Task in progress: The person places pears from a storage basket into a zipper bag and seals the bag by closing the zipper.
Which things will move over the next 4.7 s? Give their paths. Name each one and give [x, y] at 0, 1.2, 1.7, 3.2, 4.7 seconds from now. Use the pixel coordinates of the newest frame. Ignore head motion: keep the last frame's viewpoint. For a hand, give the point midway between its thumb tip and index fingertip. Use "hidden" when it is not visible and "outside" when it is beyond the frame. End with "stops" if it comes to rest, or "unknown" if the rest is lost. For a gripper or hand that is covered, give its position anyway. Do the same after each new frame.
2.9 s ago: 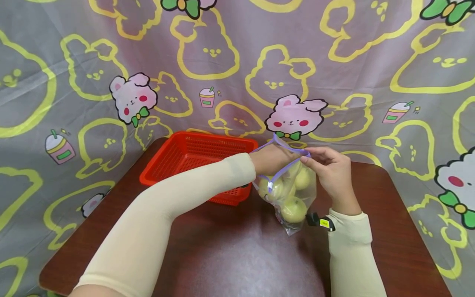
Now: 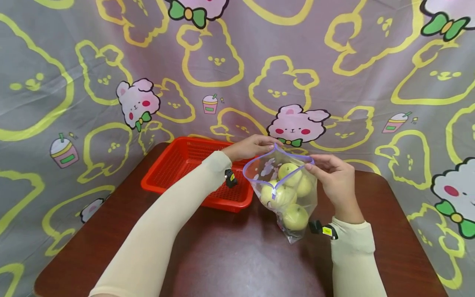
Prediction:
clear zipper bag of pears with purple seal: [286, 190] [283, 189] [281, 184] [286, 188] [315, 202]
left hand: [279, 147] [284, 142] [284, 140] [275, 127] [271, 155]
right hand: [309, 161] [300, 177] [276, 199] [305, 187] [383, 176]

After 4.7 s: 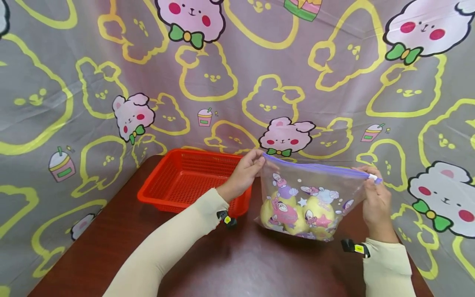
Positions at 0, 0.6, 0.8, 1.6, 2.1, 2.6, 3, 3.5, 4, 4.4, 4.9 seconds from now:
clear zipper bag of pears with purple seal: [307, 200] [299, 197] [300, 196] [299, 194] [299, 193] [298, 193] [298, 196] [297, 199] [300, 202] [299, 209] [300, 207]
left hand: [267, 160] [261, 164] [261, 161] [262, 160] [273, 158] [307, 158] [335, 161] [351, 168] [356, 173] stops
right hand: [362, 175] [350, 182] [347, 180] [347, 172] [348, 172] [350, 172] [350, 171] [350, 171] [349, 170] [351, 171] [353, 171]

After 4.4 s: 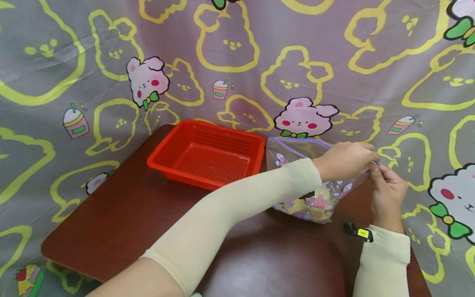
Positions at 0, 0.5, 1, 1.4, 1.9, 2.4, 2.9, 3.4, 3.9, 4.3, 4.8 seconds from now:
clear zipper bag of pears with purple seal: [308, 196] [309, 194] [311, 195] [311, 193] [309, 190] [309, 188] [310, 188] [310, 189] [309, 190] [307, 187] [305, 185]
left hand: [374, 167] [374, 165] [372, 164] [368, 163] [361, 160] [357, 159] [360, 161] [362, 164] [359, 163] [354, 161] [348, 159]

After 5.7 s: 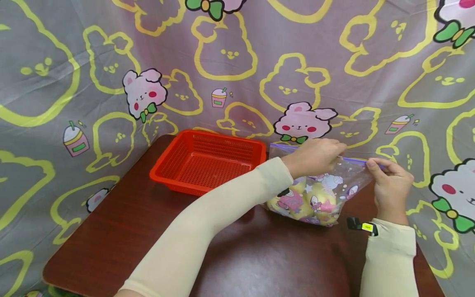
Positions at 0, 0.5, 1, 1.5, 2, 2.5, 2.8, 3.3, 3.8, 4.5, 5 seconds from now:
clear zipper bag of pears with purple seal: [309, 188] [309, 188] [311, 188] [310, 187] [311, 187] [311, 188] [311, 188] [311, 187] [311, 188] [317, 190] [320, 194]
left hand: [342, 159] [341, 159] [345, 159] [341, 158] [340, 159] [336, 159] [333, 158] [328, 158] [326, 158] [329, 157] [328, 163]
right hand: [371, 160] [371, 159] [363, 154] [348, 157] [347, 160] [349, 161] [350, 161] [351, 163] [351, 163] [343, 159] [336, 165]

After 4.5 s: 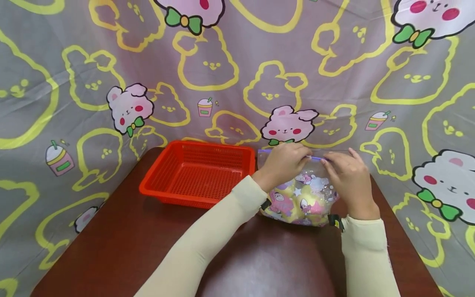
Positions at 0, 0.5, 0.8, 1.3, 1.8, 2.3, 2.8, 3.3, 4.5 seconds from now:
clear zipper bag of pears with purple seal: [303, 190] [306, 193] [309, 198] [307, 199] [307, 197] [306, 197] stops
left hand: [312, 157] [311, 163] [311, 170] [309, 174] [308, 175] [303, 172] [299, 170] stops
right hand: [325, 158] [319, 165] [317, 171] [315, 178] [316, 178] [318, 178] [320, 177] [314, 172] [303, 174]

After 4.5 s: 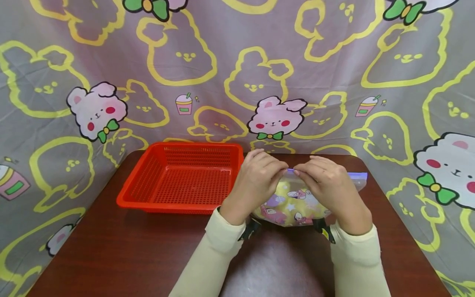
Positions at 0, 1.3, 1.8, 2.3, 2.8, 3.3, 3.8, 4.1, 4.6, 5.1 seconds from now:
left hand: [287, 170] [276, 167] [281, 167] [281, 173] [278, 174] [276, 174] [272, 173] [270, 173] [266, 171] [267, 171]
right hand: [294, 173] [297, 171] [287, 173] [284, 177] [284, 178] [284, 178] [283, 176] stops

